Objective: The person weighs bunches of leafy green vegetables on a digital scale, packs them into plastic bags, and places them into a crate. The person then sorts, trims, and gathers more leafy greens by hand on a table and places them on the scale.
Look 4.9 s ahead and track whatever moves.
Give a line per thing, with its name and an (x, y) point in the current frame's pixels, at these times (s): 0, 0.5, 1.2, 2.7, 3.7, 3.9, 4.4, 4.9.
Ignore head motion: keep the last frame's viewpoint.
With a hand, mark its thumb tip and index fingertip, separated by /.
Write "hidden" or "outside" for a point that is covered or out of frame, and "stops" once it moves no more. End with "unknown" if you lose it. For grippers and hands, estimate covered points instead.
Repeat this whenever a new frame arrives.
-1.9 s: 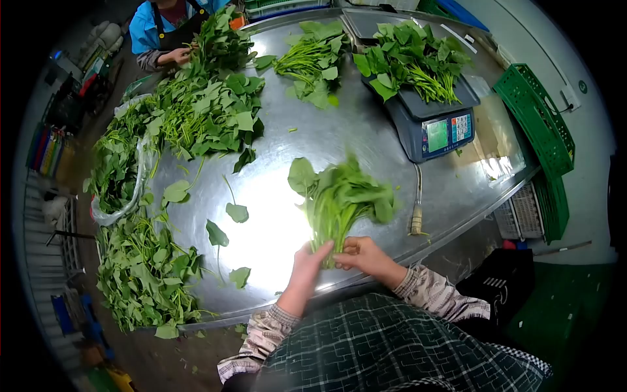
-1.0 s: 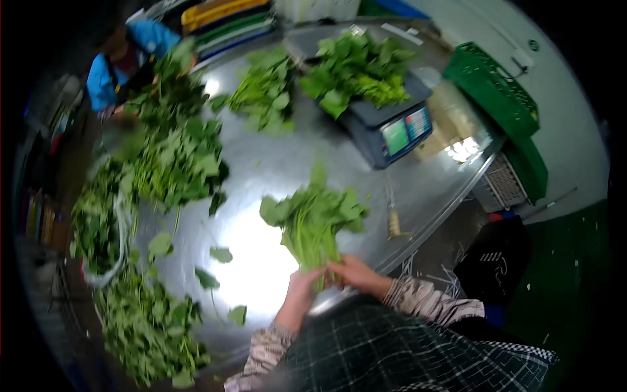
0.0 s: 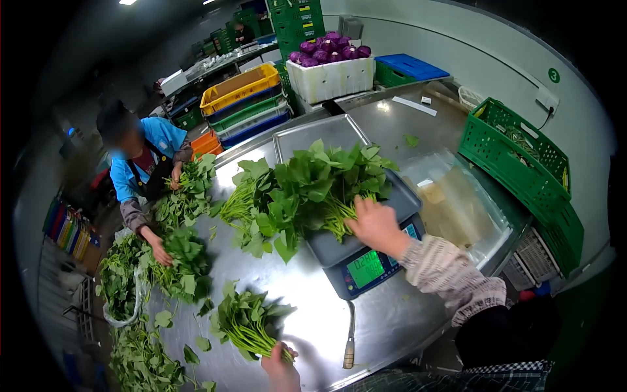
small bunch of leafy greens: (250, 323) (261, 302) (299, 306) (263, 330) stops
large bunch of leafy greens: (323, 191) (323, 191) (323, 191) (326, 183) (467, 245) (466, 245) (467, 278) (466, 307)
tan wrapping sheet: (453, 208) (459, 230) (459, 258) (459, 258) (459, 258) (452, 292) hidden hidden
left hand: (279, 343)/(278, 342) (296, 328)/(295, 327) (327, 329)/(329, 326) (340, 203)/(334, 209) (423, 275)/(417, 268) (431, 270)/(429, 271) unknown
right hand: (348, 223)/(360, 203) (435, 273)/(442, 267) (358, 322)/(362, 325) (350, 195)/(352, 198) (511, 269)/(508, 264) (502, 272)/(502, 268) unknown

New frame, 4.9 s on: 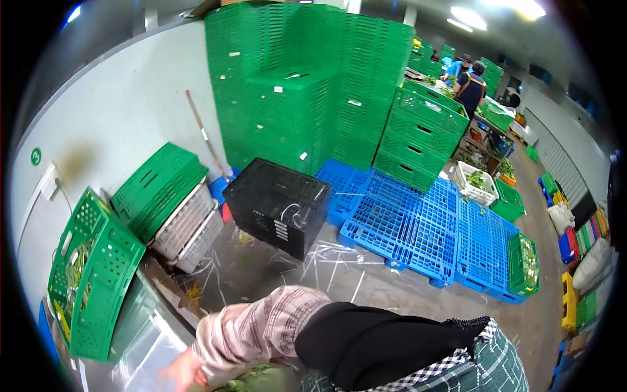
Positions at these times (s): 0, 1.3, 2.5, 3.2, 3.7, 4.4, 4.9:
large bunch of leafy greens: (257, 378) (199, 343) (207, 359) outside outside outside outside
tan wrapping sheet: hidden (215, 343) (202, 364) (226, 391) outside hidden hidden
clear plastic bag: (152, 353) (171, 384) outside outside (216, 390) outside outside
left hand: outside (191, 387)/(182, 389) outside outside outside unknown
right hand: outside/(174, 378) (189, 350)/(169, 332) (179, 375)/(151, 354) (217, 387)/(196, 373) (222, 388)/(214, 383) unknown

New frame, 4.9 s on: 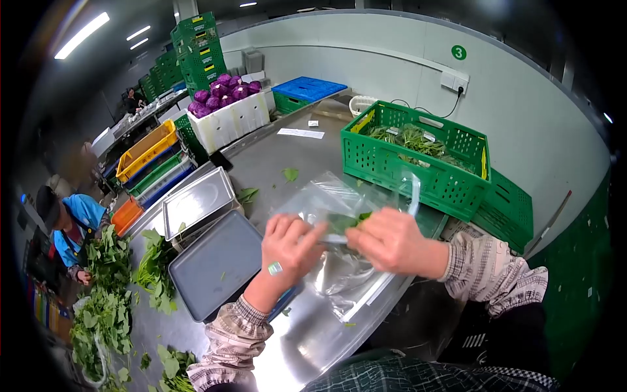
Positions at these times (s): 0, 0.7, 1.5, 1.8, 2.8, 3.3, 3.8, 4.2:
large bunch of leafy greens: (348, 227) (335, 242) (357, 248) (360, 240) (395, 242) (375, 302) (376, 313) (373, 310)
clear plastic bag: (345, 235) (343, 245) (363, 253) (364, 250) (395, 237) (392, 330) (394, 337) (387, 332)
left hand: (316, 250)/(326, 224) (333, 290)/(336, 287) (342, 308)/(349, 303) (343, 275)/(345, 263) (346, 246)/(323, 257) outside/(379, 391) outside outside
right hand: (357, 250)/(352, 238) (359, 258)/(367, 253) (371, 265)/(378, 262) (376, 256)/(380, 255) (474, 188)/(473, 186) (415, 383)/(411, 377) outside outside/(405, 391)

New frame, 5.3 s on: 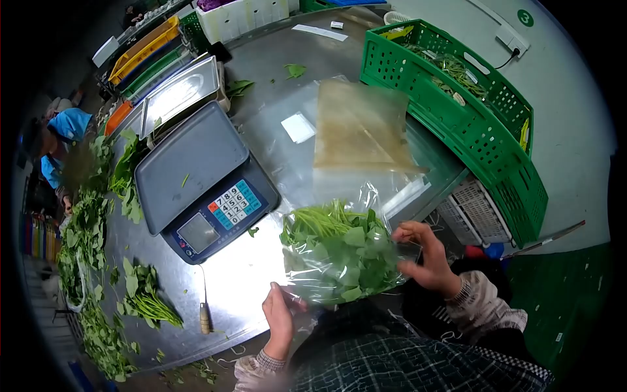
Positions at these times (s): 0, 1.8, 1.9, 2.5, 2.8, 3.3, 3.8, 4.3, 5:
small bunch of leafy greens: (147, 296) (147, 296) (147, 296) (147, 296) (147, 293) (153, 286) (161, 239) (151, 213) (138, 238)
large bunch of leafy greens: (340, 250) (491, 98) (473, 98) hidden hidden hidden hidden hidden hidden
bunch of leafy greens: (124, 176) (124, 176) (124, 176) (124, 176) (124, 176) (124, 176) (124, 176) (113, 211) (109, 254)
tan wrapping sheet: (362, 129) (362, 129) (362, 129) (351, 134) (344, 178) stops
clear plastic bag: (343, 247) (491, 98) (473, 98) hidden hidden hidden hidden hidden hidden
left hand: (270, 283)/(293, 297) (328, 212)/(325, 209) (340, 224)/(333, 217) (285, 256)/(277, 256) (171, 314)/(167, 328) (163, 324)/(160, 317) (114, 205)/(102, 185) (129, 238)/(122, 236) (132, 280)/(136, 277)
right hand: (401, 247)/(403, 232) (500, 84)/(512, 84) (485, 103)/(492, 101) (370, 187)/(366, 173) (241, 257)/(235, 242) (155, 329)/(158, 326) (142, 278)/(147, 280) (128, 246)/(130, 246) (128, 267)/(129, 262)

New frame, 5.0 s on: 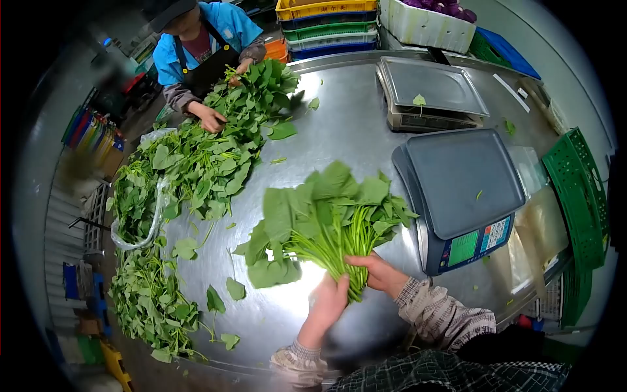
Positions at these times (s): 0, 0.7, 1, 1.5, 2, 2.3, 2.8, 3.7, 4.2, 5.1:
small bunch of leafy greens: (361, 220) (381, 226) (521, 119) (530, 93) (475, 151) (483, 152) (483, 152) (489, 139) (490, 148) (482, 150)
bunch of leafy greens: (299, 223) (323, 235) (484, 102) (502, 92) (451, 148) (462, 151) (462, 151) (466, 131) (470, 143) (464, 145)
left hand: (346, 278)/(341, 271) (375, 303)/(355, 288) (422, 274)/(412, 251) (454, 250)/(464, 229) (418, 276)/(431, 263) (416, 263)/(430, 253) (468, 242)/(482, 225) (481, 156)/(490, 140) (478, 162)/(489, 150) (469, 196)/(492, 191)
right hand: (346, 258)/(336, 248) (369, 287)/(357, 266) (514, 188)/(504, 170) (521, 158)/(521, 139) (470, 191)/(498, 154) (445, 292)/(432, 282) (485, 212)/(488, 208) (502, 176)/(506, 169) (520, 240)/(519, 229) (499, 208)/(499, 201)

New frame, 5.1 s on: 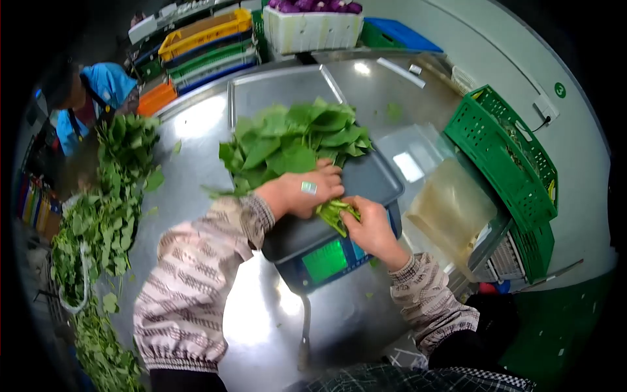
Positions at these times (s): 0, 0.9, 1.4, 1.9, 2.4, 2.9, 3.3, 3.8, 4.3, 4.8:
small bunch of leafy greens: (309, 152) (297, 161) (294, 161) (293, 167) (295, 165) (296, 164) (323, 152) (312, 153) stops
bunch of leafy greens: (284, 155) (271, 162) (269, 164) (271, 169) (273, 168) (271, 166) (300, 152) (288, 153) (294, 155) (294, 155)
curved knife with wooden handle: (305, 336) (330, 278) (351, 226) (334, 244) (361, 237) (359, 325) (378, 292) (384, 174) (418, 253) (440, 275)
left hand: (306, 207)/(339, 193) (295, 221)/(315, 213) (299, 220)/(308, 212) (297, 226)/(308, 223) (299, 222)/(308, 222) (303, 219)/(318, 207) (314, 218)/(338, 195) (263, 193)/(271, 172) (377, 298)/(384, 281) (308, 340)/(314, 331)
right hand: (345, 212)/(347, 203) (375, 324)/(386, 311) (359, 231)/(362, 215) (330, 245)/(343, 230) (358, 239)/(370, 225) (357, 326)/(360, 318) (373, 292)/(371, 288) (382, 191)/(384, 176) (403, 266)/(400, 266) (429, 283)/(424, 287)

